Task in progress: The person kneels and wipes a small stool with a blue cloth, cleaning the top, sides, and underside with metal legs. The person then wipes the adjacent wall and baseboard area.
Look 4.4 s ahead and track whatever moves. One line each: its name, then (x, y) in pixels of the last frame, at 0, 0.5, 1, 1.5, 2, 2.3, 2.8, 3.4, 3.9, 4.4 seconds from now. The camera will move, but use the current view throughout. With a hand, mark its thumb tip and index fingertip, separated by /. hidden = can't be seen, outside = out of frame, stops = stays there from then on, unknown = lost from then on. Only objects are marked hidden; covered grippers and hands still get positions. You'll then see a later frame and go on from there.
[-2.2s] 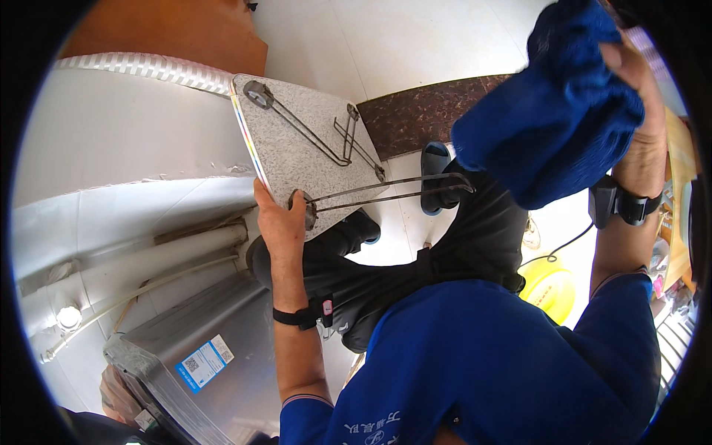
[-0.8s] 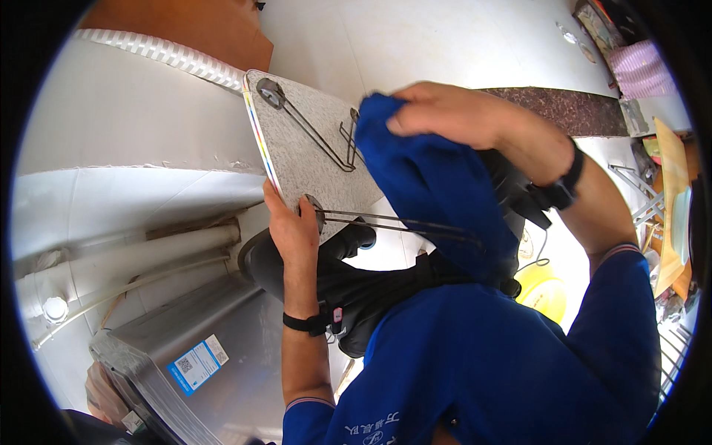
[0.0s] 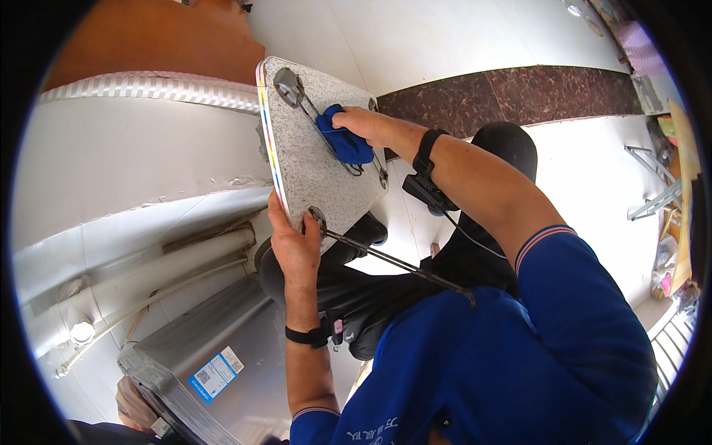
speckled folding stool with metal legs: (319, 150) (317, 151) (318, 147) (320, 152) (321, 151) (322, 154) (327, 148) stops
blue cloth: (345, 137) (333, 125) (338, 133) (379, 123) (358, 10) (433, 40) (530, 32) (386, 102) (353, 79) (503, 22)
left hand: (309, 211)/(277, 187) (306, 213)/(274, 190) (307, 213)/(276, 188) (306, 211)/(274, 185) (308, 209)/(277, 180) (305, 205)/(277, 172) (300, 201)/(274, 166) (295, 200)/(270, 164) (301, 204)/(282, 168) (296, 206)/(269, 174)
right hand: (334, 122)/(336, 122) (329, 152)/(339, 129) (333, 150)/(348, 128) (374, 118)/(381, 98) outside (410, 23)/outside outside (399, 93)/(392, 79) (363, 64)/(359, 57) outside

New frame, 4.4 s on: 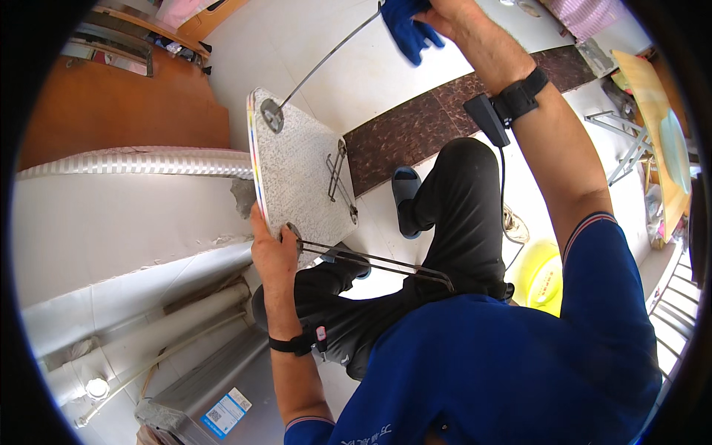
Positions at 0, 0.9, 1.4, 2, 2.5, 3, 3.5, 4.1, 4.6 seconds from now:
speckled folding stool with metal legs: (303, 172) (297, 178) (289, 186) (281, 187) (276, 191) (276, 198) (276, 198) (274, 198) (282, 195)
blue cloth: (408, 27) (445, 49) (308, 103) (290, 202) (282, 197) (296, 188) (292, 167) (274, 167) (332, 184)
left hand: (284, 227)/(256, 203) (276, 228)/(245, 212) (279, 238)/(249, 223) (277, 242)/(250, 229) (274, 244)/(245, 237) (271, 246)/(243, 242) (269, 250)/(242, 245) (272, 248)/(243, 243) (271, 241)/(243, 236)
right hand: outside (464, 41)/(455, 41) (322, 64)/(315, 69) (289, 189)/(282, 180) (279, 231)/(265, 208) (280, 213)/(280, 199) (276, 187)/(282, 182) (276, 163)/(278, 168) (332, 176)/(332, 183)

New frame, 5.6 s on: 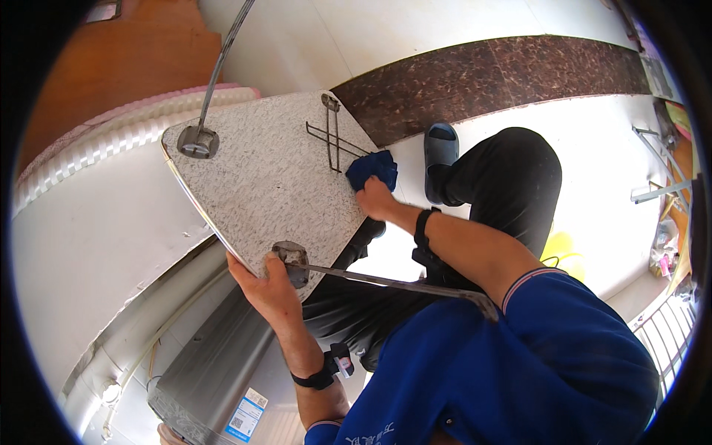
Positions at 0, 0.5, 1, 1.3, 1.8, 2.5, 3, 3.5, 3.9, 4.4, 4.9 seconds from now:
speckled folding stool with metal legs: (276, 184) (272, 180) (276, 172) (274, 169) (273, 168) (271, 171) (283, 179) (283, 182) (282, 186) (279, 195) (282, 187)
blue cloth: (373, 169) (361, 156) (342, 187) (286, 130) (320, 104) (321, 105) (335, 113) (389, 262) (346, 204) (299, 180) (372, 104)
left hand: (268, 254)/(233, 244) (269, 253)/(234, 243) (268, 254)/(233, 241) (269, 258)/(232, 244) (270, 266)/(233, 252) (271, 261)/(234, 247) (267, 247)/(231, 233) (261, 226)/(225, 221) (260, 225)/(227, 221) (262, 238)/(231, 231) (258, 235)/(230, 227)
right hand: (359, 193)/(367, 187) (354, 175)/(358, 167) (335, 214)/(336, 202) (277, 152)/(283, 147) (304, 121)/(311, 115) (318, 129)/(323, 129) (346, 81)/(332, 95) (388, 261)/(397, 249) (344, 177)/(356, 165) (300, 173)/(312, 163) (346, 49)/(350, 9)

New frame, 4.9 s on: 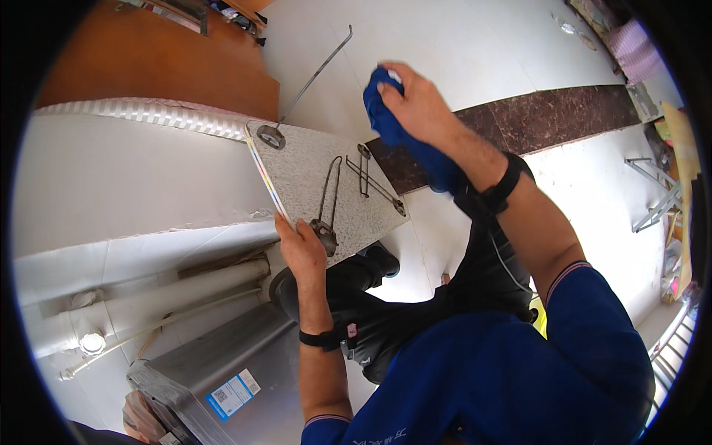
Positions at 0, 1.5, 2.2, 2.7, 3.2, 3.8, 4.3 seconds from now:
speckled folding stool with metal legs: (326, 187) (345, 205) (353, 222) (356, 193) (319, 89) (337, 152) (338, 148)
blue cloth: (395, 122) (413, 270) hidden hidden hidden (431, 151) (353, 54)
left hand: (300, 219)/(277, 212) (380, 249)/(344, 234) (254, 195)/(281, 198) (255, 214)/(279, 190) (187, 152)/(201, 139) (266, 209)/(264, 197) (305, 217)/(312, 215)
right hand: (382, 87)/(385, 66) (403, 224)/(397, 233) (417, 230)/(411, 241) (425, 189)/(420, 199) (451, 63)/(436, 68) (401, 46)/(385, 57) (375, 34)/(353, 54)

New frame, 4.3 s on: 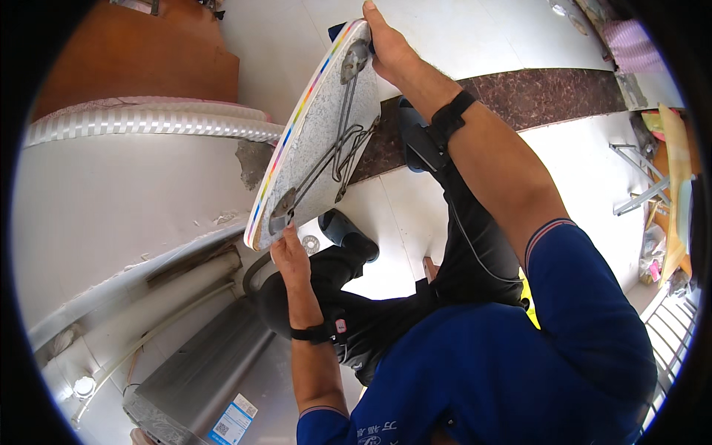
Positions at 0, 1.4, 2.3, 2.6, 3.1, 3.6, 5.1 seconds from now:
speckled folding stool with metal legs: (320, 145) (341, 129) (325, 128) (332, 131) (334, 136) (337, 124) (331, 135)
blue cloth: (337, 32) (425, 77) (345, 59) (341, 22) (379, 38) (289, 159) (296, 217)
left hand: (285, 224)/(292, 219) (291, 195)/(276, 175) (278, 190)/(268, 175) (284, 190)/(274, 177) (278, 188)/(271, 179) (256, 186)/(266, 175) (259, 175)/(271, 160)
right hand: (366, 9)/(337, 32) (457, 59)/(440, 49) (350, 57)/(352, 50) (345, 43)/(345, 31) (382, 56)/(387, 39) (311, 195)/(300, 174) (310, 252)/(312, 232)

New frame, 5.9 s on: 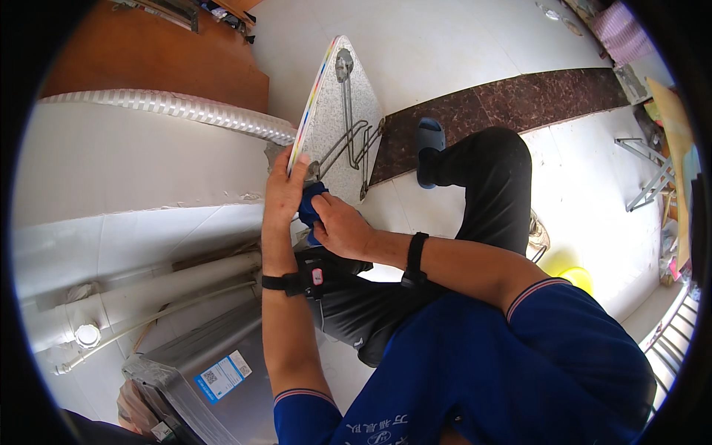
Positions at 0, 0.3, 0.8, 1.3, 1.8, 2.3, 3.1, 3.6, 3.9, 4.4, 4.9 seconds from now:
blue cloth: (311, 208) (338, 201) (350, 160) (332, 210) (346, 190) (355, 165) (365, 174) (442, 126) (465, 37) (458, 28) (465, 87)
left hand: (299, 155)/(294, 146) (315, 161)/(310, 153) (308, 160)/(304, 154) (302, 160)/(297, 157) (306, 162)/(299, 155) (307, 166)/(299, 158) (315, 166)/(306, 157) (314, 162)/(303, 156) (316, 163)/(306, 157) (318, 163)/(308, 156) (304, 162)/(295, 158)
right hand: (321, 227)/(319, 212) (343, 222)/(341, 206) (349, 176)/(355, 166) (338, 220)/(339, 209) (349, 200)/(352, 190) (355, 169)/(367, 162) (362, 164)/(369, 160) (428, 141)/(431, 135) (466, 53)/(465, 45) (444, 1)/outside (468, 86)/(471, 84)

